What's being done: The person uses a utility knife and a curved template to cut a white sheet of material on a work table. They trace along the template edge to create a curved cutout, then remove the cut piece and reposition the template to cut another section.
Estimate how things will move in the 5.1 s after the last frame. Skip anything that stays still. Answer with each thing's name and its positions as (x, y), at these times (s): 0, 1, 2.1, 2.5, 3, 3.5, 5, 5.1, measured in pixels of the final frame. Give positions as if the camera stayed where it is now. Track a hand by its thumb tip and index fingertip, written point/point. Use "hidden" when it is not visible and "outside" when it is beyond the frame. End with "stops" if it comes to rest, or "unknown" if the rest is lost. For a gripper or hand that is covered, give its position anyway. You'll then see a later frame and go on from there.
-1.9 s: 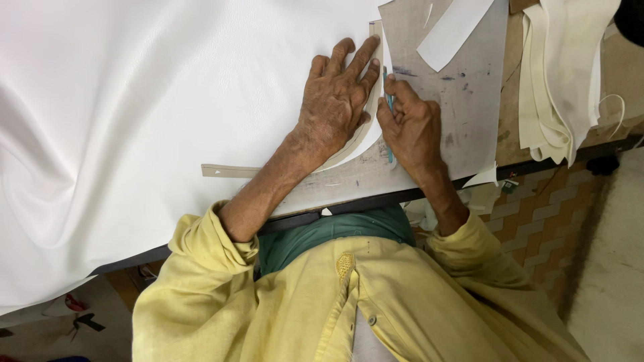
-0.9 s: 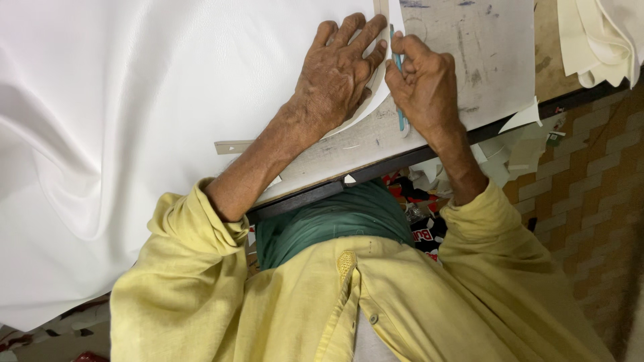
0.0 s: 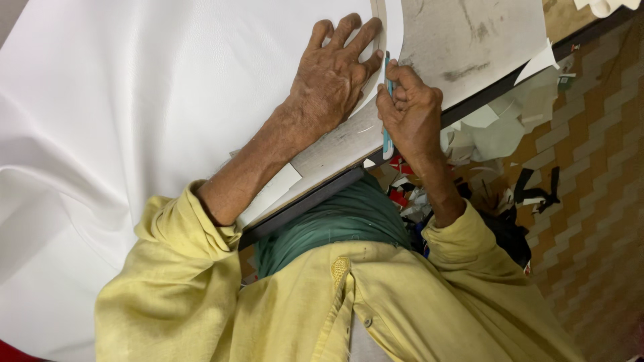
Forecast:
teal utility knife: (387, 103) (360, 141) (335, 179) (450, 120) (446, 158) (443, 183) hidden hidden
white crescent-shaped offcut: (392, 48) (392, 48) (392, 48) (392, 48) (455, 138) hidden hidden hidden
left hand: (361, 81)/(374, 55) (350, 110)/(378, 84) (381, 113)/(377, 117) (377, 96)/(374, 100) (343, 81)/(366, 79) (320, 83)/(320, 89) (354, 108)/(369, 111) (354, 108)/(367, 111)
right hand: (379, 86)/(380, 74) (363, 126)/(367, 120) (341, 160)/(346, 153) (440, 119)/(456, 96) (451, 184)/(448, 162) (441, 186)/(441, 184) (270, 171)/(271, 143) (270, 172)/(270, 143)

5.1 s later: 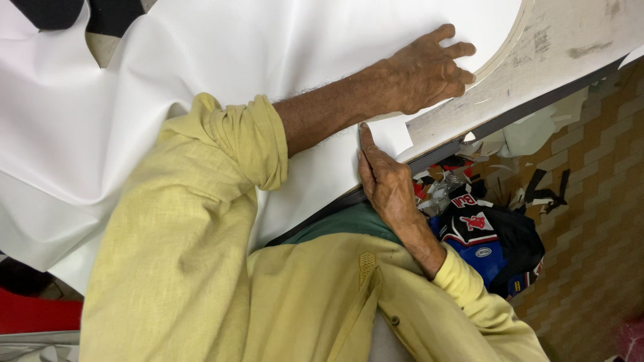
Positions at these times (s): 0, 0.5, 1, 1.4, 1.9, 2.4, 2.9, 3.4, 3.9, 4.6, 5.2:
teal utility knife: hidden (434, 146) (401, 119) (386, 119) (386, 124) (405, 115) (417, 110) (434, 102) (450, 89) (560, 54) (464, 16)
left hand: (439, 98)/(449, 102) (437, 93)/(440, 93) (420, 111)/(441, 92) (416, 108)/(463, 71) (416, 109)/(453, 76) (398, 130)/(446, 78) (398, 116)/(443, 80) (396, 103)/(444, 76) (390, 92)/(439, 67) (398, 80)/(443, 68) (424, 88)/(429, 68)
right hand: (360, 156)/(366, 127) (435, 156)/(434, 133) (416, 120)/(380, 114) (405, 126)/(374, 118) (399, 135)/(370, 120) (403, 133)/(388, 119) (422, 119)/(402, 110) (441, 111)/(420, 100) (454, 96)/(431, 87) (558, 62)/(552, 52) (461, 21)/(451, 9)

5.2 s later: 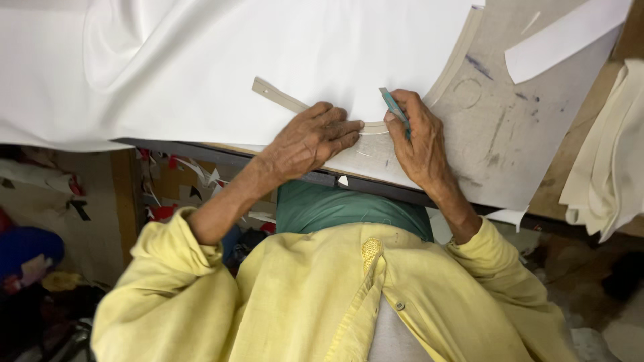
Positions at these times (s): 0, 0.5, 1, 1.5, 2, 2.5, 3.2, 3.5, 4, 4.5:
teal utility knife: (396, 111) (411, 102) (408, 94) (328, 111) hidden hidden (359, 93) (285, 75) hidden hidden
left hand: (341, 144)/(355, 133) (332, 122)/(345, 111) (296, 73)/(303, 83) (304, 75)/(315, 83) (300, 72)/(313, 86) (303, 73)/(307, 97) (324, 107)/(300, 93) (322, 113)/(283, 88) (327, 114)/(290, 93) (325, 116)/(287, 96)
right hand: (391, 112)/(392, 99) (402, 105)/(407, 97) (393, 84)/(382, 64) (334, 118)/(311, 99) (349, 123)/(313, 106) (392, 132)/(355, 110) (354, 97)/(343, 79) (294, 75)/(281, 64) (294, 86)/(289, 80) (334, 112)/(317, 96)

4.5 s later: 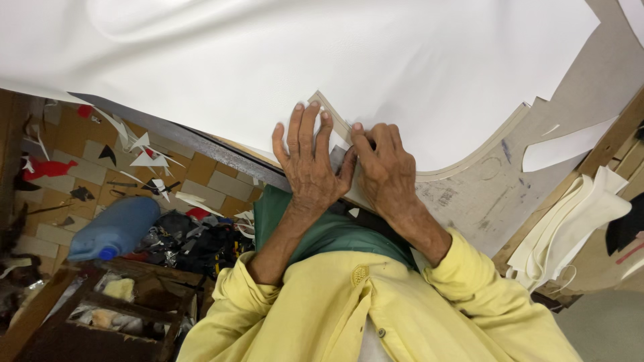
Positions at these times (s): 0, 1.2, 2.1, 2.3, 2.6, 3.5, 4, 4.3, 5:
teal utility knife: hidden hidden (488, 178) (494, 169) (497, 168) (501, 158) (510, 141) (521, 120) (548, 80)
left hand: (354, 145)/(325, 114) (366, 161)/(354, 139) (416, 210)/(404, 179) (416, 210)/(403, 181) (424, 210)/(413, 182) (443, 205)/(434, 179) (443, 203)/(436, 180) (441, 207)/(434, 183) (437, 218)/(428, 194)
right hand: (364, 144)/(355, 125) (407, 175)/(396, 162) (436, 181)/(422, 167) (445, 179)/(432, 167) (445, 177)/(433, 166) (444, 173)/(430, 161) (459, 168)/(447, 161) (478, 156)/(466, 153) (500, 129)/(498, 127)

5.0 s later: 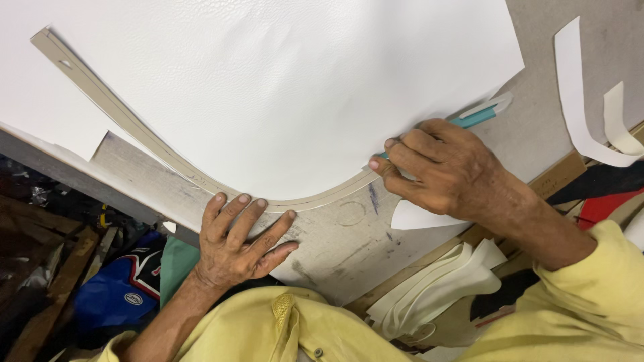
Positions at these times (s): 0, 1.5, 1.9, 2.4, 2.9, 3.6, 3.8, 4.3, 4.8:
teal utility knife: (453, 125) (545, 265) (399, 266) (327, 223) (354, 242) (388, 266) (419, 209) (458, 286) (339, 246)
beige curved template: (277, 205) (252, 187) (241, 170) (219, 98) outside outside stops
curved white strip: hidden hidden (264, 171) (264, 171) (275, 225) (308, 239) (308, 239) (308, 239) (284, 216)
curved white strip: (582, 141) (582, 141) (582, 141) hidden hidden (573, 125) (575, 133) (388, 261) (294, 233)
left hand: (298, 250)/(293, 220) (259, 209)/(267, 194) (207, 157)/(223, 152) (149, 119)/(170, 96) outside outside (530, 76)/(538, 67) (205, 216)/(235, 201) (142, 98)/(179, 108)
right hand: (385, 169)/(383, 165) (549, 250)/(564, 242) (399, 263)/(405, 244) (324, 228)/(352, 212) (304, 264)/(313, 237) (413, 244)/(399, 228) (457, 193)/(427, 159) (485, 262)/(466, 233) (318, 223)/(347, 221)

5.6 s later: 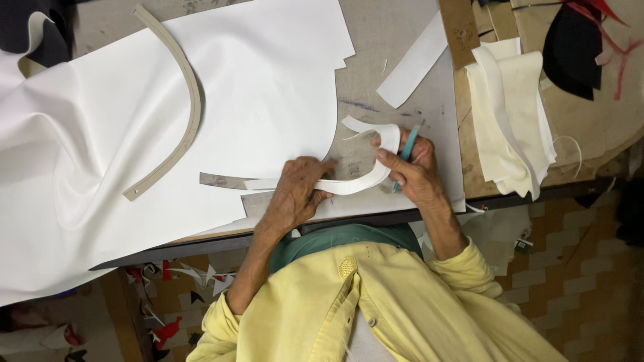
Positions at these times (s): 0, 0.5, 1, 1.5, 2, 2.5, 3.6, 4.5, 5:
teal utility knife: (406, 156) (434, 61) outside (500, 122) (416, 171) (399, 179) (381, 86) (403, 147) (386, 147)
beige curved template: (196, 109) (196, 109) (196, 109) (189, 102) (229, 91) outside hidden hidden hidden
curved white strip: (367, 182) outside outside outside stops
curved white strip: (374, 176) outside outside outside stops
green printed curved template: hidden hidden hidden hidden hidden hidden (283, 151) (314, 132) (314, 132)
left hand: (334, 194)/(331, 162) (395, 93)/(385, 81) (365, 65)/(353, 55) (191, 144)/(173, 130) (227, 112)/(215, 94) outside (249, 152)/(244, 133) (155, 241)/(134, 243) (284, 207)/(251, 184)

